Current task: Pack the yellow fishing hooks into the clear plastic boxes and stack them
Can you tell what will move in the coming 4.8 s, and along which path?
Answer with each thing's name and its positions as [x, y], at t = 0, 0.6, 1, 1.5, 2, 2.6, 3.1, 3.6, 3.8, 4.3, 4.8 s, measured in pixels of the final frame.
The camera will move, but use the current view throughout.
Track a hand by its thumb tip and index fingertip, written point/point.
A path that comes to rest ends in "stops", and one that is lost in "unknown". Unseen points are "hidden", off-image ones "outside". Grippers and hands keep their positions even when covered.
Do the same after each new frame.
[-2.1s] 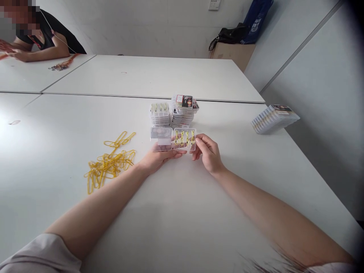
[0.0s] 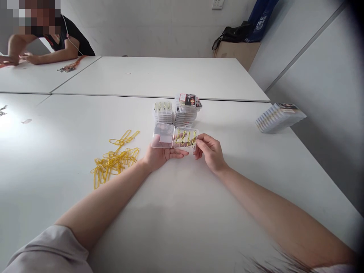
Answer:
clear plastic hook box with black label: [184, 138] [184, 143] [188, 145] [192, 149] [183, 140] [184, 140] [185, 141] [184, 140] stops
left hand: [166, 132]/[183, 139] [170, 140]/[187, 142] [172, 144]/[190, 145] [181, 144]/[193, 151] [179, 140]/[185, 141] [183, 142]/[183, 140] [183, 143]/[184, 142] [183, 142]/[183, 141] [184, 142]/[183, 142] [176, 136]/[182, 137] [174, 137]/[182, 138]
right hand: [195, 140]/[194, 144] [195, 138]/[197, 148] [191, 143]/[195, 146] [186, 146]/[196, 138] [205, 132]/[196, 133] [187, 142]/[195, 144] [187, 144]/[194, 145] [187, 143]/[191, 145] [186, 143]/[192, 146] [183, 152]/[189, 126] [183, 151]/[189, 127]

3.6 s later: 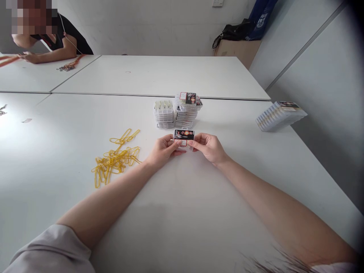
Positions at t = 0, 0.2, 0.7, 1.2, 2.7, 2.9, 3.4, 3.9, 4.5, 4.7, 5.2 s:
clear plastic hook box with black label: [184, 139] [184, 139] [182, 137] [183, 137] [189, 143] [186, 150] [184, 155] [184, 171] stops
clear plastic hook box with black label: [186, 99] [186, 99] [186, 99] [186, 99] [186, 99] [186, 99] [186, 99] [186, 99] [187, 102] [187, 108] [178, 131]
left hand: [184, 141]/[184, 140] [185, 141]/[184, 140] [177, 135]/[182, 136] [175, 135]/[182, 137] [186, 146]/[192, 144] [183, 149]/[185, 154] [173, 143]/[177, 138] [177, 133]/[183, 122] [186, 108]/[193, 106] [192, 114]/[196, 113] [183, 138]/[176, 135]
right hand: [187, 141]/[192, 144] [187, 141]/[193, 144] [184, 151]/[190, 124] [184, 150]/[190, 126] [183, 158]/[196, 121] [179, 166]/[180, 133] [175, 172]/[173, 143] [197, 132]/[191, 138] [195, 134]/[190, 142] [194, 134]/[190, 142] [190, 142]/[187, 138]

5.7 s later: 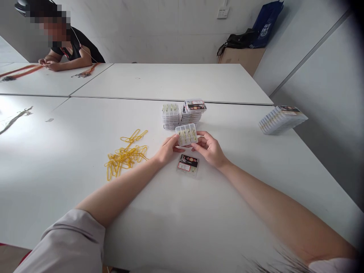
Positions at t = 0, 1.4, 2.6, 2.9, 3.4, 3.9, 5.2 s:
left hand: [182, 132]/[188, 137] [190, 141]/[185, 134] stops
right hand: [191, 144]/[192, 135] [192, 144]/[192, 137] [193, 143]/[193, 138] [193, 144]/[193, 138] [192, 146]/[192, 139] [193, 142]/[192, 138] [195, 141]/[199, 125]

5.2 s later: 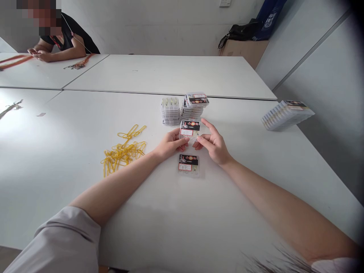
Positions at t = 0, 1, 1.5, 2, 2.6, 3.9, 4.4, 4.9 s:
clear plastic hook box with black label: [189, 132] [188, 132] [187, 134] [187, 133] [186, 135] [177, 128] [186, 135] [188, 139]
left hand: [193, 139]/[190, 137] [193, 138]/[186, 139] [188, 132]/[186, 138] [188, 131]/[186, 138] [183, 125]/[185, 140] [168, 124]/[185, 123] [192, 137]/[191, 125] [194, 139]/[189, 129]
right hand: [196, 137]/[200, 120] [192, 146]/[196, 119] [191, 147]/[194, 121] [191, 147]/[194, 121] [190, 149]/[193, 123] [190, 149]/[196, 120] [196, 141]/[187, 136] [196, 143]/[190, 142]

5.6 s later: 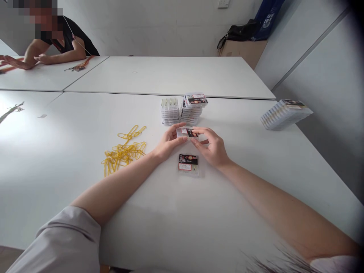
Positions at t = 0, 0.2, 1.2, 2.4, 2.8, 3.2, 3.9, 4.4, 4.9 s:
left hand: [188, 137]/[187, 124] [187, 135]/[187, 126] [163, 117]/[177, 120] [183, 128]/[185, 130] [186, 134]/[186, 132] [186, 134]/[185, 131] [187, 134]/[184, 131] [187, 134]/[185, 131] [186, 134]/[183, 125]
right hand: [192, 140]/[191, 133] [191, 139]/[192, 128] [197, 132]/[192, 144] [193, 138]/[192, 150] stops

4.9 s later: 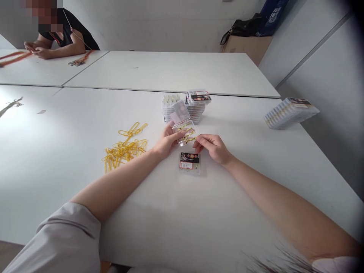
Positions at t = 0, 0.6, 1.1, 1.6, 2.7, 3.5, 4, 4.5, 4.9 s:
left hand: [188, 132]/[185, 123] [193, 134]/[185, 125] [193, 134]/[186, 124] [192, 135]/[185, 123] [173, 117]/[189, 125] [192, 139]/[186, 125] [191, 136]/[186, 127] [189, 135]/[186, 126] [190, 141]/[186, 125]

